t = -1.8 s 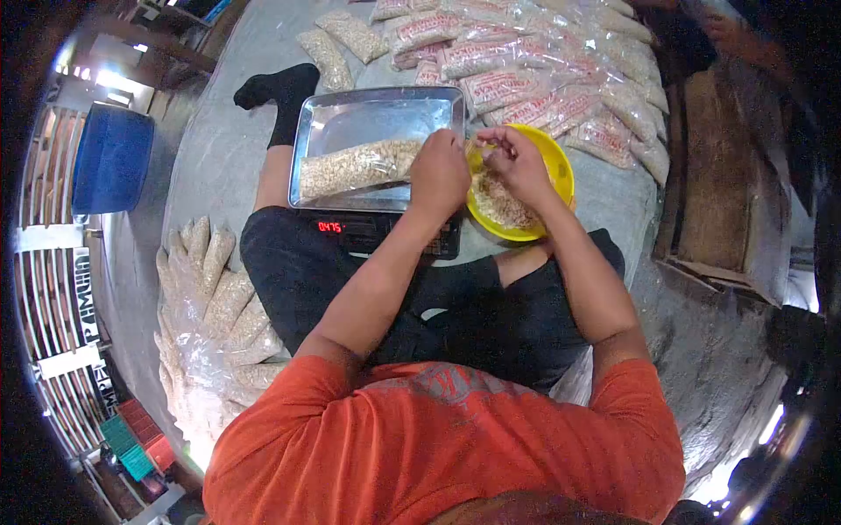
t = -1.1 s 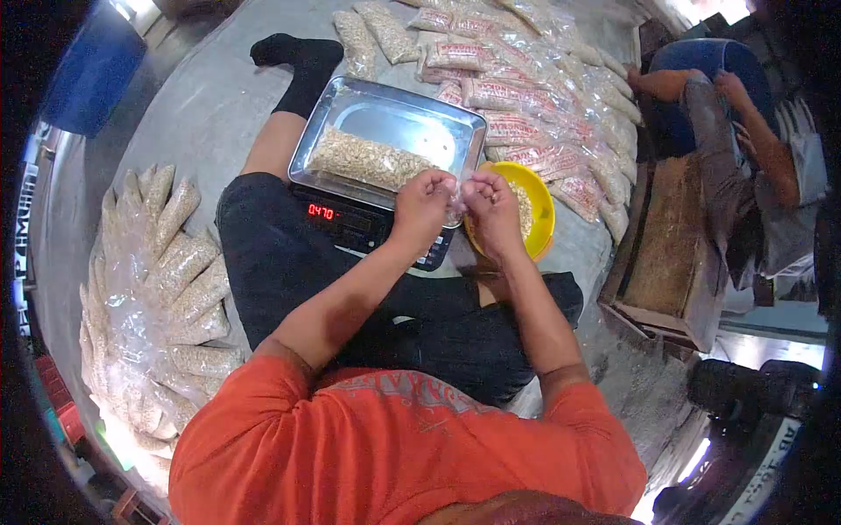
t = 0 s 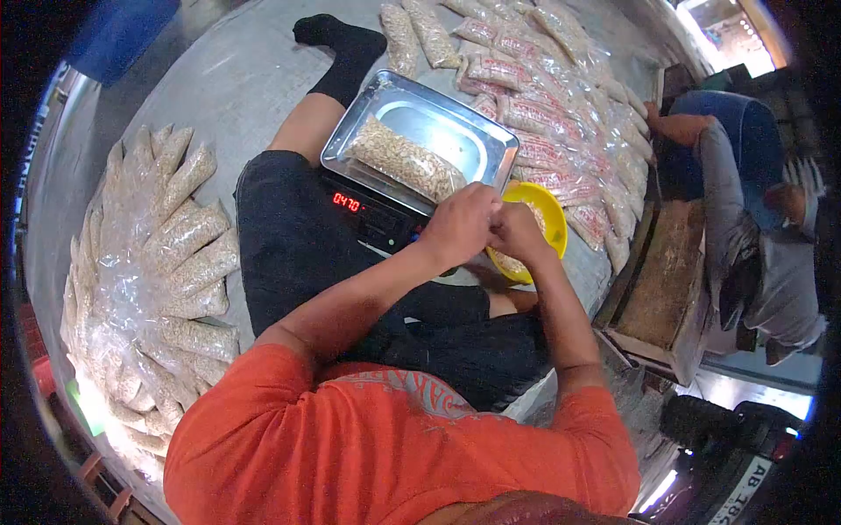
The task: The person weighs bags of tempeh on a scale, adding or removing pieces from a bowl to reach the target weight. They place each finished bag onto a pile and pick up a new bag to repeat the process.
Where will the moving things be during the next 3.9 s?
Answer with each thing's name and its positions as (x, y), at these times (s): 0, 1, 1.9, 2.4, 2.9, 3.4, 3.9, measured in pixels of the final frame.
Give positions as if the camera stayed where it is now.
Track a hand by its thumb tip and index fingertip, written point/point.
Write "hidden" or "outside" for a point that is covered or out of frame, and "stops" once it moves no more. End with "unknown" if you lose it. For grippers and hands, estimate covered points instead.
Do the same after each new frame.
clear bag of tempeh soybeans: (405, 160) (424, 147) (431, 144) (421, 139) (421, 139) (417, 130) (346, 95)
left hand: (490, 208)/(493, 201) (442, 158)/(452, 134) (430, 140)/(439, 116) (300, 122)/(285, 113) (299, 109)/(282, 106) (500, 208)/(520, 191) (230, 39)/(238, 23)
right hand: (484, 233)/(488, 221) (467, 202)/(481, 184) (533, 222)/(547, 220) (543, 216)/(555, 212) (548, 195)/(553, 198) (535, 210)/(545, 203) (554, 210)/(550, 209)

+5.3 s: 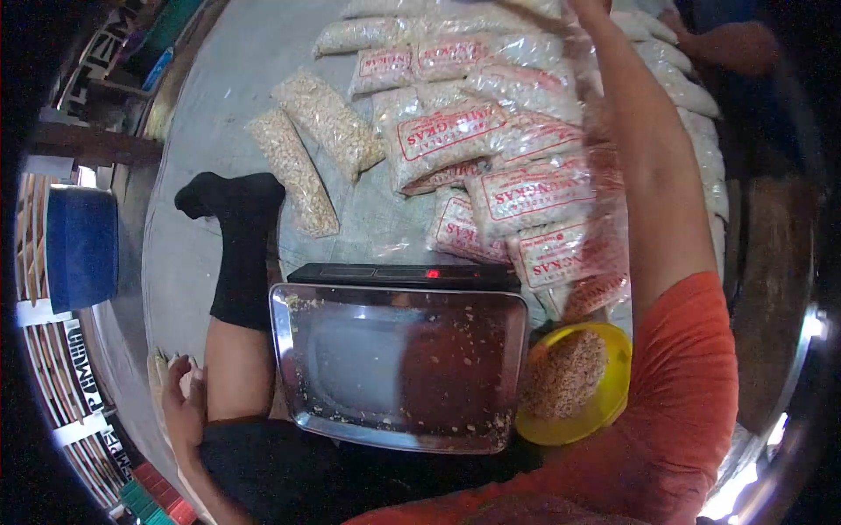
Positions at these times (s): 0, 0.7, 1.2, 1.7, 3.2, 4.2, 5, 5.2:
clear bag of tempeh soybeans: hidden hidden hidden hidden hidden (417, 445) (430, 441) (436, 449)
clear bag of tempeh soybeans: (371, 35) (371, 35) (371, 35) (372, 21) hidden (669, 360) stops
clear bag of tempeh soybeans: (536, 8) (696, 370) hidden hidden hidden hidden hidden hidden
left hand: (195, 370)/(185, 357) (223, 371)/(207, 361) (246, 303)/(218, 274) (247, 290)/(217, 260) (274, 425)/(252, 407) (460, 519)/(457, 508) (532, 465)/(534, 456) (525, 462)/(519, 453)
right hand: outside (741, 274)/(744, 272) (480, 36)/(489, 15) outside unknown

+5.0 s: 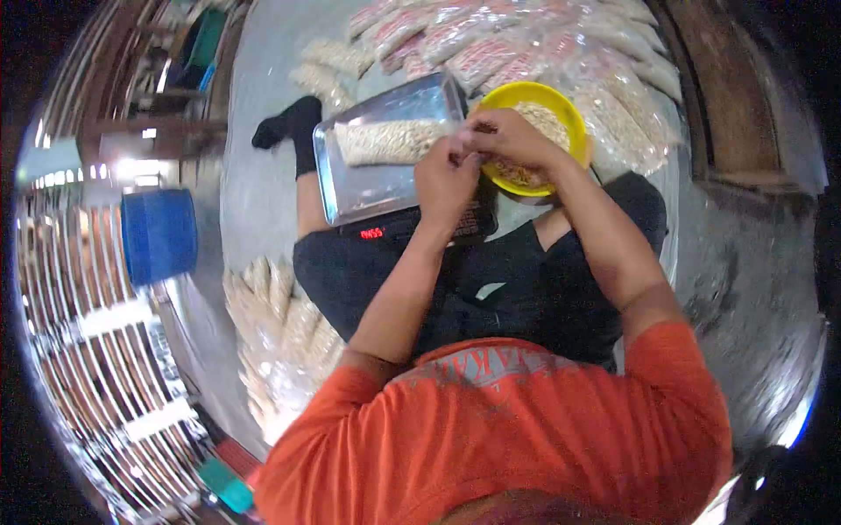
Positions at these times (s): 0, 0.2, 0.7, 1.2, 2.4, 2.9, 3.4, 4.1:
clear bag of tempeh soybeans: (390, 142) (393, 142) (378, 144) (375, 146) (362, 154) (347, 159) (230, 236) hidden
clear bag of tempeh soybeans: (631, 121) (631, 121) (631, 121) (631, 121) (631, 121) (659, 131) (364, 151) (359, 161)
left hand: (469, 150)/(469, 143) (456, 140)/(459, 147) (426, 143)/(424, 134) (408, 145)/(408, 137) (463, 171)/(449, 122) (425, 166)/(424, 148) (176, 239)/(168, 236) (373, 235)/(362, 223)
right hand: (466, 139)/(461, 131) (480, 117)/(483, 103) (456, 166)/(454, 148) (463, 169)/(490, 165) (637, 82)/(645, 90) (716, 71)/(720, 63) (425, 48)/(424, 67) (514, 136)/(519, 116)

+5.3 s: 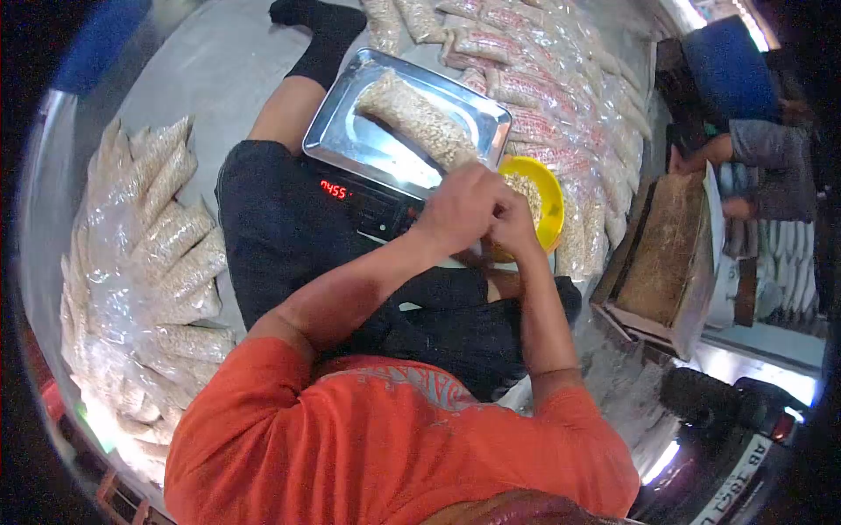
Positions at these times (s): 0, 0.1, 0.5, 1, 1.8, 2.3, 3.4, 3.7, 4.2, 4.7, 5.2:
clear bag of tempeh soybeans: (418, 121) (412, 120) (407, 108) (432, 116) (429, 126) (411, 115) (373, 41) (407, 96) (423, 128) stops
clear bag of tempeh soybeans: (581, 236) (581, 236) (581, 236) (581, 236) (569, 236) (630, 278) (613, 262) (573, 239) (554, 222) (569, 227) (603, 267)
left hand: (492, 195)/(500, 185) (491, 196)/(501, 186) (446, 151)/(460, 141) (450, 147)/(458, 140) (490, 277)/(494, 264) (485, 187)/(496, 169) outside (494, 122)/(499, 113) (459, 334)/(477, 310) (436, 257)/(429, 227) (517, 280)/(546, 243)
right hand: (475, 207)/(469, 181) (473, 189)/(476, 157) (463, 180)/(470, 163) (514, 205)/(528, 206) (578, 186)/(590, 181) (682, 284)/(686, 279) (670, 205)/(665, 212) (617, 201)/(615, 204) (573, 165)/(600, 163) (595, 185)/(608, 178) (645, 232)/(646, 226)

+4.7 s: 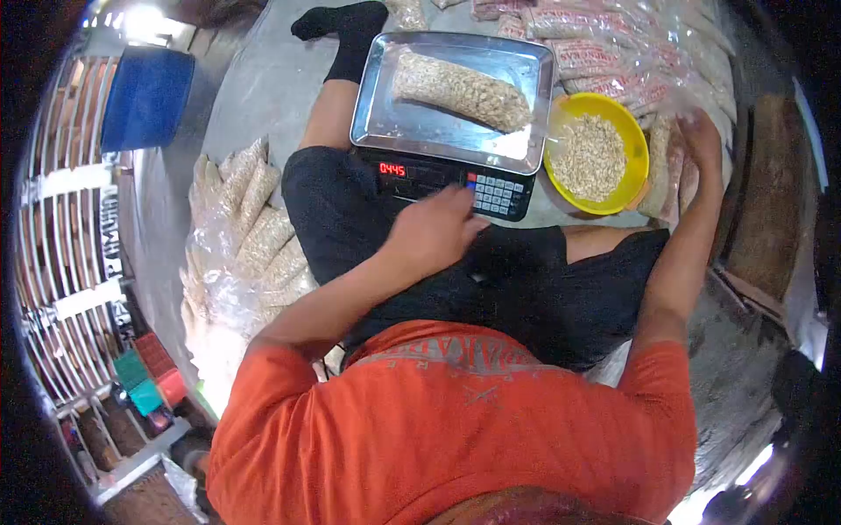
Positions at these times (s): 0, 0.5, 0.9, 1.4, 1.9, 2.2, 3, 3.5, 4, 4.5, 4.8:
clear bag of tempeh soybeans: (668, 171) (706, 218) (660, 176) (660, 176) (660, 176) (660, 176) (660, 176) (659, 193) (674, 190) (741, 244) (720, 252)
left hand: (481, 221)/(471, 190) (573, 240)/(596, 191) (527, 267)/(520, 251) (572, 158)/(554, 126) (547, 145)/(547, 136) (527, 131)/(528, 118) (522, 131)/(519, 117) (542, 179)/(543, 160) (557, 244)/(555, 233) (530, 229)/(539, 213) (526, 148)/(528, 110)
right hand: (681, 114)/(696, 104) (742, 168)/(744, 160) (582, 149)/(593, 134) (600, 146)/(591, 137) (569, 125)/(554, 119) (554, 117)/(539, 113) (540, 102)/(548, 110) (654, 110)/(670, 109) (699, 153)/(706, 150) unknown

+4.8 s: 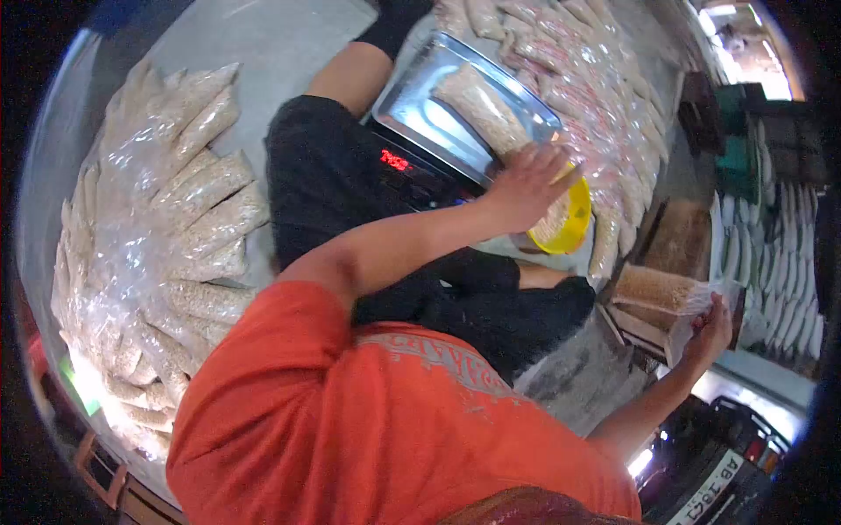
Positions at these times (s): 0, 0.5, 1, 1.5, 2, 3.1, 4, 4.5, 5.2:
clear bag of tempeh soybeans: (484, 110) (369, 10) (189, 103) (208, 58) (208, 58) (208, 58) hidden hidden hidden
clear bag of tempeh soybeans: (657, 290) (538, 128) (496, 111) (496, 111) (502, 114) hidden hidden hidden hidden
clear bag of tempeh soybeans: (605, 247) (605, 247) (605, 247) (605, 247) (605, 240) (654, 185) (486, 123) stops
clear bag of tempeh soybeans: hidden hidden hidden hidden hidden (713, 130) (627, 96) (678, 154) (591, 254)
left hand: (553, 196)/(571, 173) outside (137, 112)/(131, 113) (523, 237)/(533, 214) (535, 116)/(543, 108) (322, 80)/(317, 65) (413, 29)/(386, 38) (333, 38)/(322, 54) (333, 55)/(309, 54)
right hand: (724, 295)/(713, 293) (619, 162)/(608, 160) (608, 196)/(596, 201) (557, 194)/(561, 190) (612, 191)/(631, 192) (712, 181)/(703, 172) (640, 113)/(645, 109) (700, 167)/(700, 169) (611, 227)/(609, 227)

